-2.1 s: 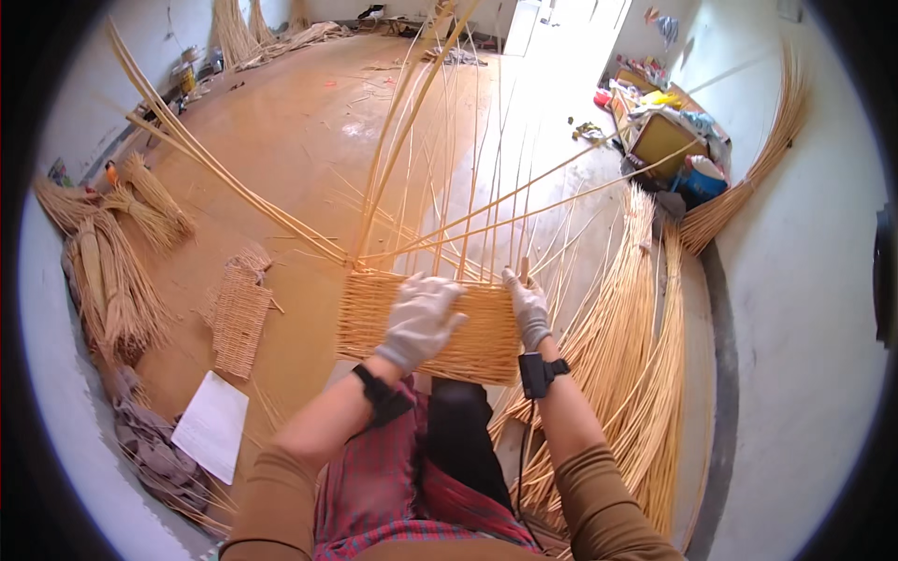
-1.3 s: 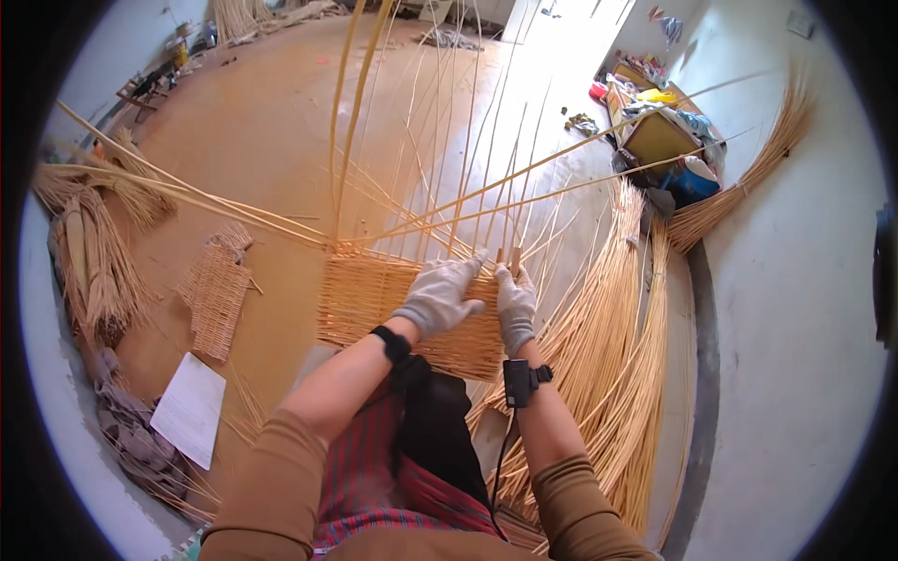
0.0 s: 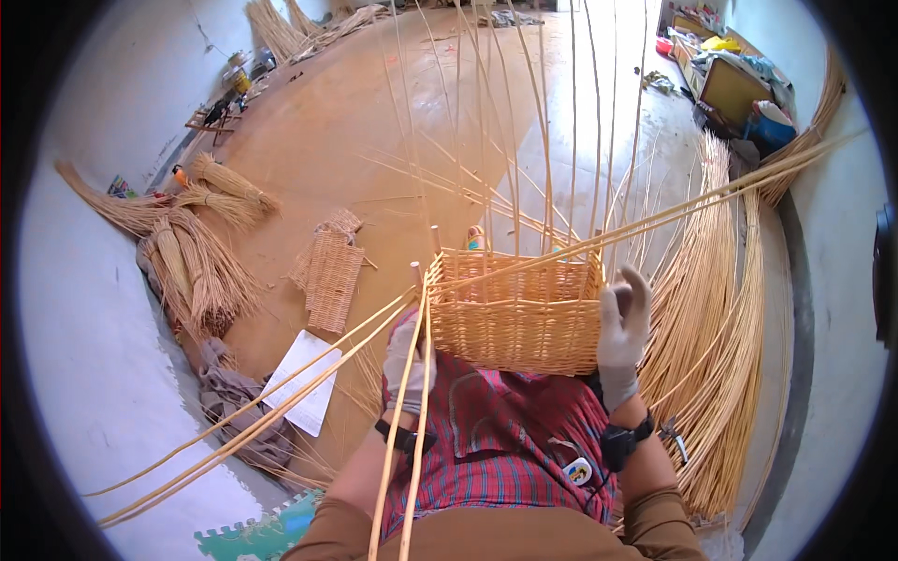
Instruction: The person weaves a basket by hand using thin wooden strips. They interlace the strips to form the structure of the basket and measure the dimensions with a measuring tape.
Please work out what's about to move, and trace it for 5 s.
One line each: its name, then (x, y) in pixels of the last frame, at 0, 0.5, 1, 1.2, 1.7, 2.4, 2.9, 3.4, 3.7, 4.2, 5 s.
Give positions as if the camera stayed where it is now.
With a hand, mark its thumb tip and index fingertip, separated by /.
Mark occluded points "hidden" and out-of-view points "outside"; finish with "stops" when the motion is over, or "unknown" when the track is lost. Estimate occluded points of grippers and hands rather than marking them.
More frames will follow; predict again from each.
left hand: (430, 335)/(422, 315) (434, 328)/(432, 312) (461, 291)/(461, 292) (481, 305)/(472, 297) (485, 306)/(474, 296) (487, 285)/(476, 296) (483, 294)/(472, 306) (488, 298)/(467, 298) (520, 291)/(509, 278) (533, 290)/(526, 302) (589, 295)/(587, 297)
right hand: (601, 291)/(624, 266) (567, 339)/(545, 353) (568, 342)/(555, 346) (573, 315)/(554, 334) (438, 160)/(417, 115) (482, 230)/(469, 178) (561, 278)/(585, 246) (547, 340)/(540, 337) (619, 315)/(620, 311) (548, 208)/(544, 166) (649, 304)/(653, 303)

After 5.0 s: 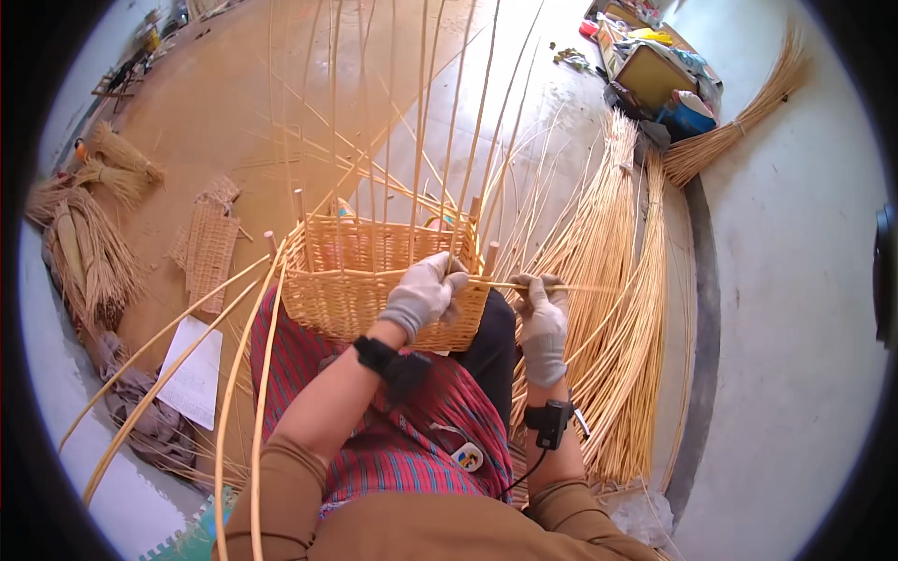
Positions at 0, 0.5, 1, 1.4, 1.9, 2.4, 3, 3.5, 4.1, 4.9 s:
left hand: (462, 269)/(461, 271) (422, 293)/(414, 256) (343, 313)/(355, 271) (364, 303)/(368, 268) (357, 292)/(372, 264) (283, 339)/(274, 332) (217, 324)/(233, 317) (310, 310)/(283, 284) (332, 282)/(301, 244) (320, 270)/(300, 251)
right hand: (534, 278)/(538, 278) (516, 263)/(517, 273) (446, 314)/(472, 275) (403, 308)/(419, 266) (401, 292)/(414, 262) (279, 440)/(258, 418) (339, 438)/(356, 410) (422, 274)/(421, 261) (418, 300)/(421, 294) (364, 306)/(368, 268)

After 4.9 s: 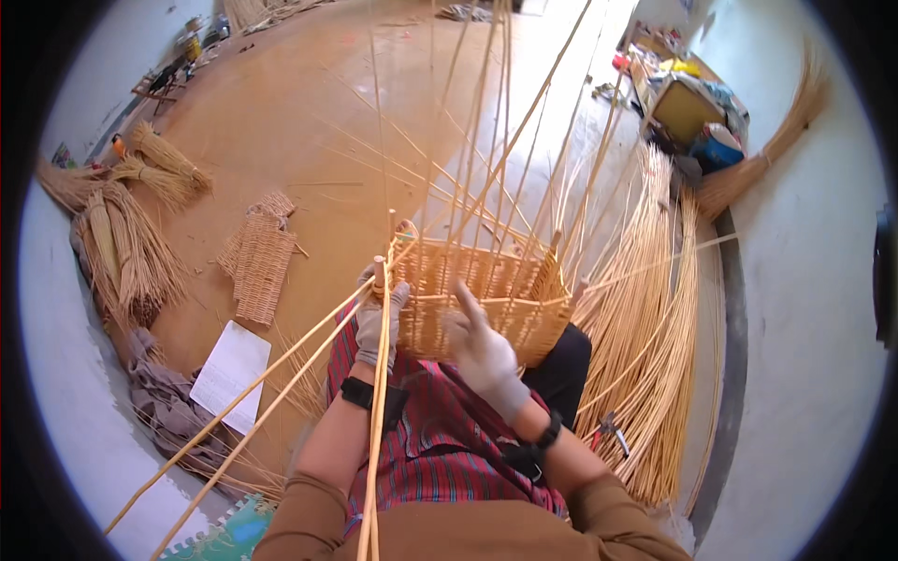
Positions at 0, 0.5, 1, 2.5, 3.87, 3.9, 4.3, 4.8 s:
left hand: (405, 289)/(383, 270) (397, 292)/(374, 273) (452, 292)/(449, 303) (497, 325)/(495, 309) (356, 348)/(375, 344) (363, 349)/(380, 343) (425, 284)/(428, 273) (447, 293)/(438, 303)
right hand: (453, 325)/(459, 290) (535, 314)/(531, 305) (501, 231)/(508, 203) (546, 307)/(556, 283) (502, 292)/(507, 279) (519, 289)/(524, 281) (466, 227)/(470, 204) (534, 310)/(524, 300)

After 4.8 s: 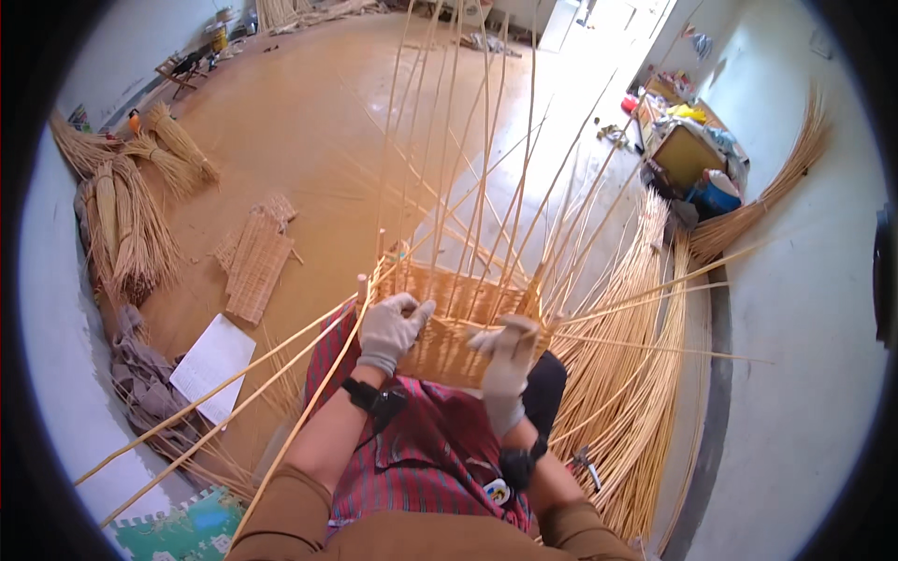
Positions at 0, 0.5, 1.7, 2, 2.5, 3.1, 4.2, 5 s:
left hand: (432, 305)/(422, 315) (471, 311)/(465, 319) (518, 320)/(508, 323) (534, 349)/(546, 307) (531, 335)/(528, 302) (575, 323)/(584, 289) (355, 281)/(366, 260) (401, 309)/(376, 283)
right hand: (513, 328)/(505, 318) (504, 249)/(512, 216) (629, 259)/(627, 252) (613, 300)/(615, 289) (539, 335)/(545, 303) (547, 310)/(558, 309) (504, 310)/(476, 325) (444, 327)/(444, 314)

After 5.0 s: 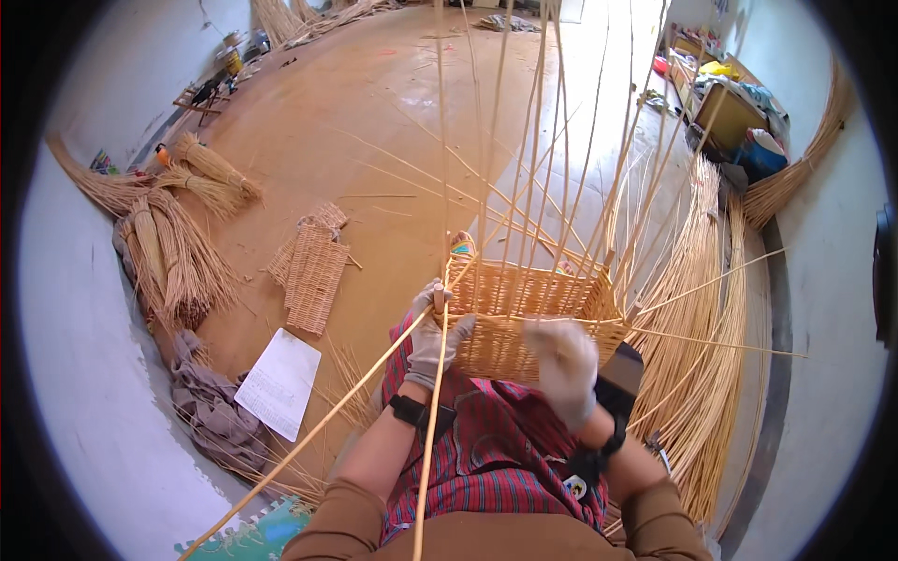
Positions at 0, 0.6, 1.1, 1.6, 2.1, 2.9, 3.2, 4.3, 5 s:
left hand: (471, 318)/(442, 294) (450, 312)/(429, 294) (514, 309)/(507, 319) (520, 291)/(497, 277) (573, 310)/(564, 318) (437, 338)/(437, 304) (427, 334)/(427, 307) (479, 320)/(473, 312) (502, 320)/(484, 315)
right hand: (522, 338)/(521, 325) (592, 323)/(589, 318) (560, 266)/(576, 239) (606, 322)/(605, 315) (618, 255)/(629, 226) (462, 232)/(489, 224) (460, 218)/(454, 213) (568, 329)/(564, 327) (588, 327)/(585, 317)

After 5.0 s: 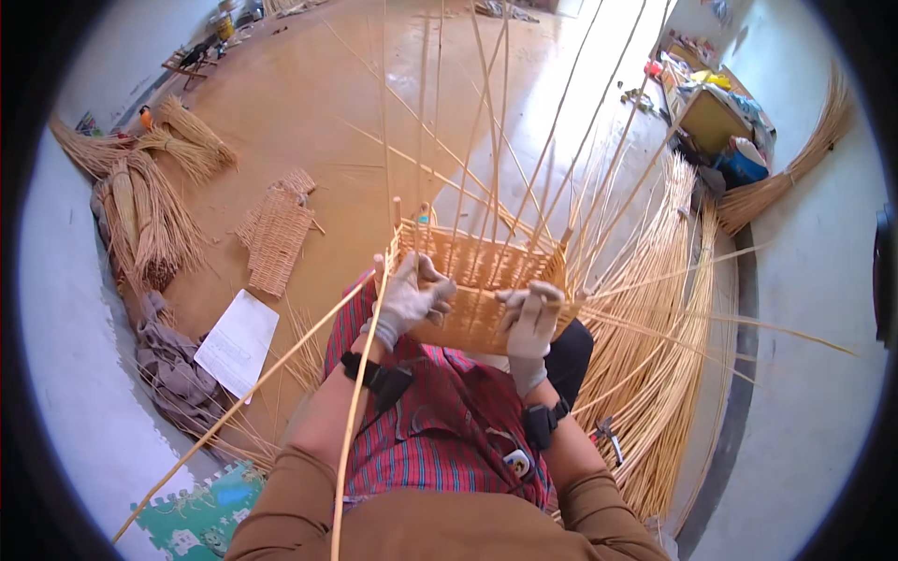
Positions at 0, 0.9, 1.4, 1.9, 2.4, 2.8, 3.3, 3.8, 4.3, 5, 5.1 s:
left hand: (448, 282)/(430, 276) (505, 279)/(490, 287) (530, 298)/(544, 263) (490, 330)/(498, 301) (374, 296)/(377, 276) (394, 295)/(396, 268) (408, 282)/(395, 231) (396, 272)/(386, 250) (423, 286)/(397, 265) (401, 297)/(398, 286) (439, 292)/(439, 286)
right hand: (534, 296)/(531, 285) (595, 293)/(608, 275) (604, 299)/(608, 297) (596, 283)/(601, 270) (339, 369)/(335, 350) (332, 340)/(352, 339) (325, 431)/(338, 416) (487, 290)/(484, 284) (467, 320)/(467, 309) (544, 304)/(545, 301) (549, 306)/(555, 303)

